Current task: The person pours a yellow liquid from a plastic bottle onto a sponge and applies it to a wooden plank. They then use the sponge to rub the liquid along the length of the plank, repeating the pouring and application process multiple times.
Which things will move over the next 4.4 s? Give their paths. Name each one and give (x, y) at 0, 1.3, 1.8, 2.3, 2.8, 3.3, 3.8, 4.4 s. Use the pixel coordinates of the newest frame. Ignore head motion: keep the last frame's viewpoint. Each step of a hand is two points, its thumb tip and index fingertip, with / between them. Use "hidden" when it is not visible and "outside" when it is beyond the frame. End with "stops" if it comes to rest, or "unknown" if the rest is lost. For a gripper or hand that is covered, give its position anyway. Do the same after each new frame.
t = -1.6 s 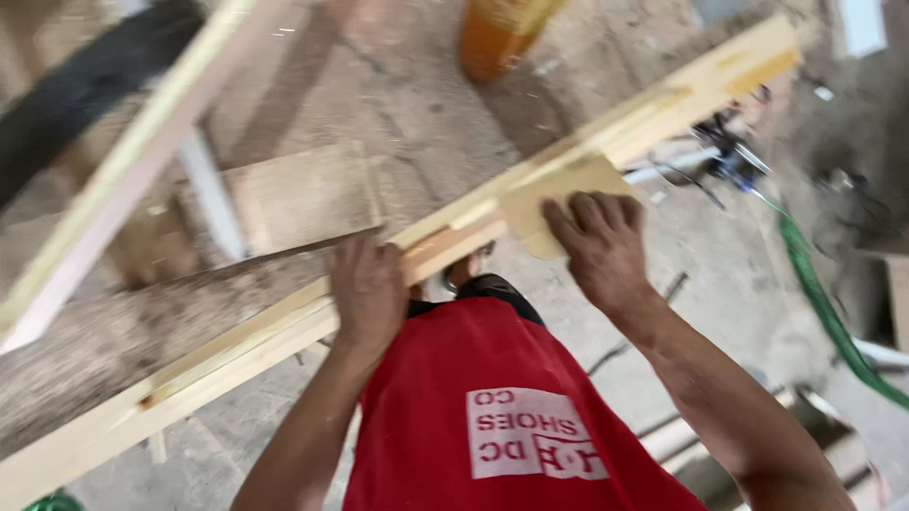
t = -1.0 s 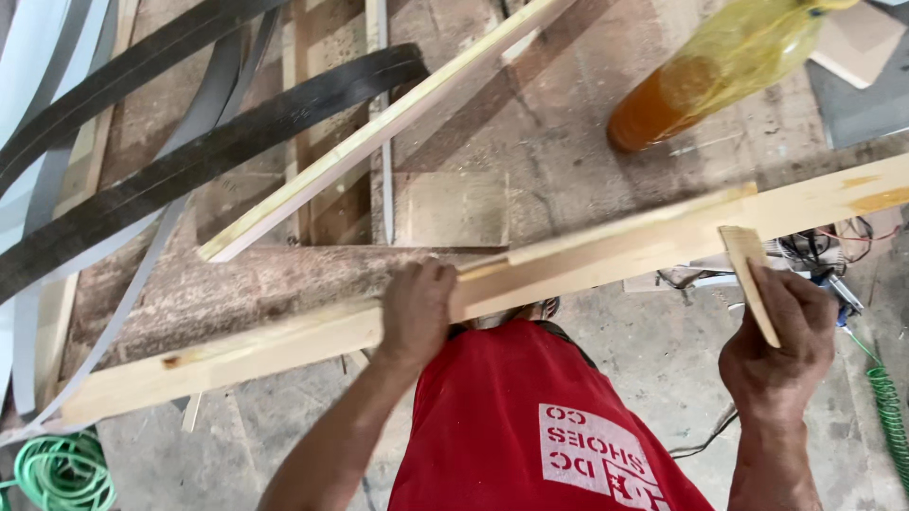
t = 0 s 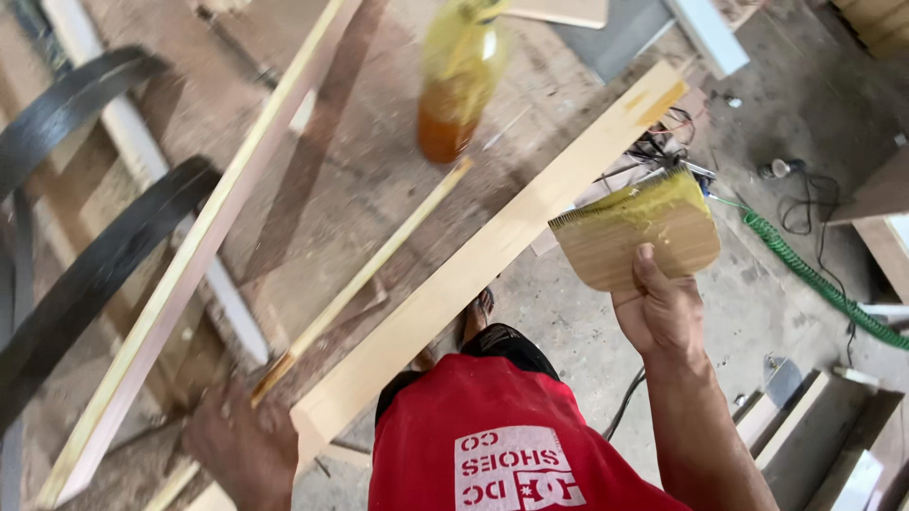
wooden glue spreader: (636, 231) outside outside (875, 140) (745, 198) (712, 176) (681, 173) (653, 219)
white laminated wood strip: (703, 31) outside outside (610, 115) (471, 294) (425, 305) (478, 311) (478, 311)
plastic bottle of yellow glue: (459, 78) (459, 78) (459, 78) (459, 78) (459, 78) (459, 78) (459, 78) (459, 51)
left hand: (268, 399)/(241, 380) (707, 9)/(652, 5) (752, 1)/(678, 4) (500, 286)/(454, 295) (309, 458)/(293, 445) (295, 453)/(273, 447) (375, 359)/(326, 346) (512, 96)/(444, 24)
right hand: (642, 249)/(652, 221) outside outside (886, 153)/(877, 126) (745, 215)/(752, 183) (718, 191)/(725, 160) (691, 187)/(685, 153) (671, 234)/(670, 204)

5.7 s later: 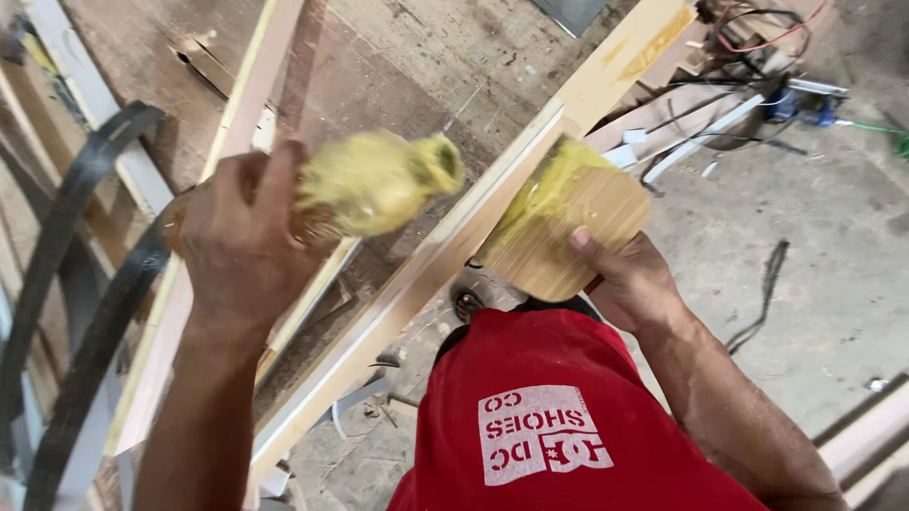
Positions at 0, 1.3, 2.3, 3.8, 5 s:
wooden glue spreader: (565, 220) (474, 275) (471, 238) (667, 139) (540, 171)
plastic bottle of yellow glue: (315, 199) (214, 268) (212, 308) (244, 111) (266, 162)
left hand: (356, 213)/(294, 140) (244, 241)/(263, 190) (276, 320)/(226, 235) (298, 122)/(198, 123) (403, 305)/(384, 299)
right hand: (580, 237)/(573, 202) (488, 292)/(508, 317) (480, 262)/(472, 261) (672, 164)/(685, 119) (568, 199)/(519, 179)

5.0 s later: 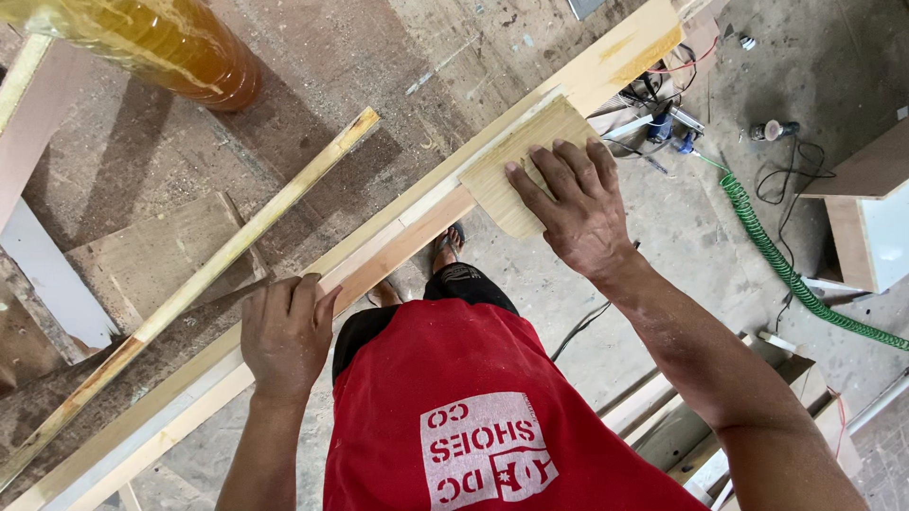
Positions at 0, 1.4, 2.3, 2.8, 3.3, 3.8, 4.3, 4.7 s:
wooden glue spreader: (531, 165) (552, 143) (453, 226) (406, 279) (351, 299) (365, 298) (289, 367) (272, 368)
white laminated wood strip: (320, 287) (327, 281) (308, 290) (286, 309) (299, 302) (308, 296) (285, 315) (278, 314)
left hand: (337, 288)/(313, 279) (330, 287)/(315, 278) (328, 285)/(308, 275) (310, 291)/(283, 273) (258, 346)/(234, 337) (250, 344)/(230, 346) (187, 422)/(143, 411) (159, 431)/(130, 428)
right hand: (550, 200)/(510, 169) (573, 171)/(530, 146) (478, 249)/(435, 228) (425, 298)/(389, 282) (362, 318)/(330, 303) (389, 321)/(347, 301) (321, 385)/(264, 372) (299, 388)/(250, 377)

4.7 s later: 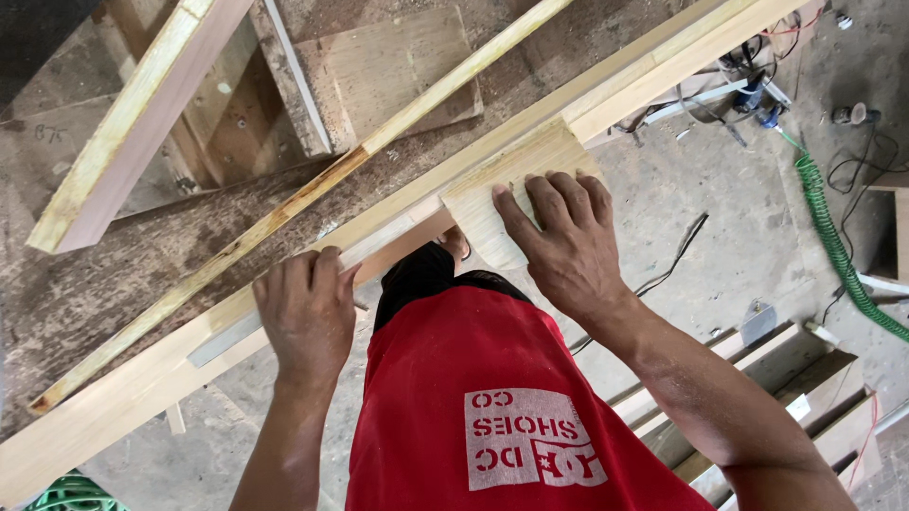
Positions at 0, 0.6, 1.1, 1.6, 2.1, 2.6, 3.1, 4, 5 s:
wooden glue spreader: (520, 190) (495, 237) (415, 257) (426, 261) (316, 335) (332, 329) (270, 369) (242, 373) (205, 391)
white laminated wood strip: (511, 145) (504, 156) (483, 171) (468, 179) (454, 193) (447, 197) (419, 214) (371, 240) (369, 239)
left hand: (357, 265)/(336, 253) (352, 264)/(326, 251) (255, 333)/(232, 321) (247, 325)/(228, 317) (234, 334)/(214, 320) (237, 333)/(219, 323) (220, 338)/(203, 327) (206, 342)/(194, 332) (203, 343)/(203, 328)
right hand: (539, 217)/(499, 194) (521, 268)/(472, 242) (427, 281)/(390, 263) (447, 289)/(402, 262) (318, 354)/(293, 336) (339, 348)/(307, 329) (276, 388)/(255, 371) (245, 389)/(219, 368) (203, 406)/(185, 387)

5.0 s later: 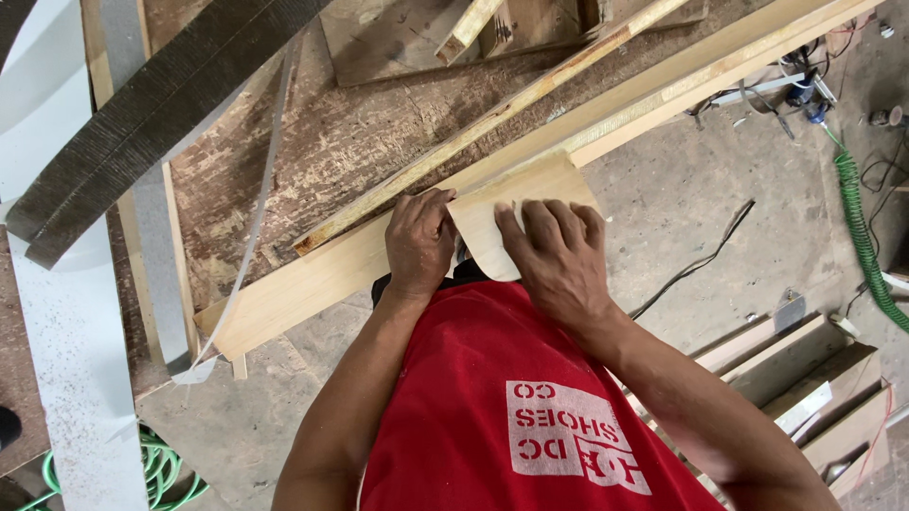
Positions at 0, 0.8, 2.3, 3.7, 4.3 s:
wooden glue spreader: (523, 213) (577, 193) (653, 148) (733, 122) (811, 93)
white laminated wood strip: (668, 94) (696, 78) (727, 71) (730, 73) (702, 67)
left hand: (444, 208)/(456, 190) (458, 204)/(456, 189) (490, 198)/(474, 185) (478, 197)/(463, 182) (484, 208)/(467, 198)
right hand: (518, 227)/(502, 211) (593, 216)/(558, 192) (663, 164)/(632, 151) (736, 138)/(714, 119) (819, 116)/(799, 83)

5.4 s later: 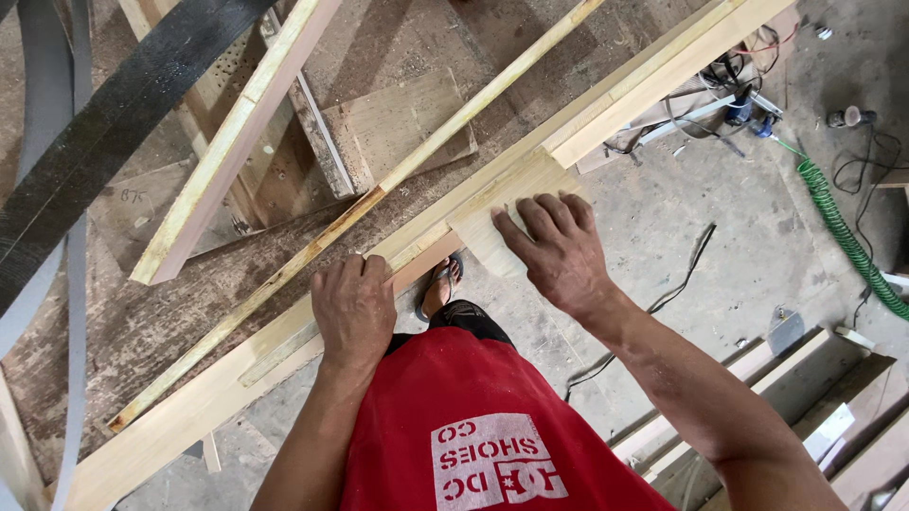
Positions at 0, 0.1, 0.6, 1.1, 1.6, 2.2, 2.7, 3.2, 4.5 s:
wooden glue spreader: (514, 210) (522, 212) (582, 156) (582, 158) (677, 122) (666, 96) (678, 91) (728, 70) (782, 6)
left hand: (388, 285)/(379, 278) (388, 286)/(379, 280) (391, 287)/(378, 282) (392, 283)/(378, 282) (392, 278)/(382, 272) (538, 187)/(520, 154) (528, 173)/(526, 166) stops
right hand: (531, 228)/(496, 216) (541, 234)/(506, 223) (595, 188)/(568, 161) (600, 188)/(566, 164) (666, 172)/(662, 122) (682, 123)/(643, 105) (693, 115)/(656, 96) (736, 115)/(702, 81) (793, 30)/(767, 2)

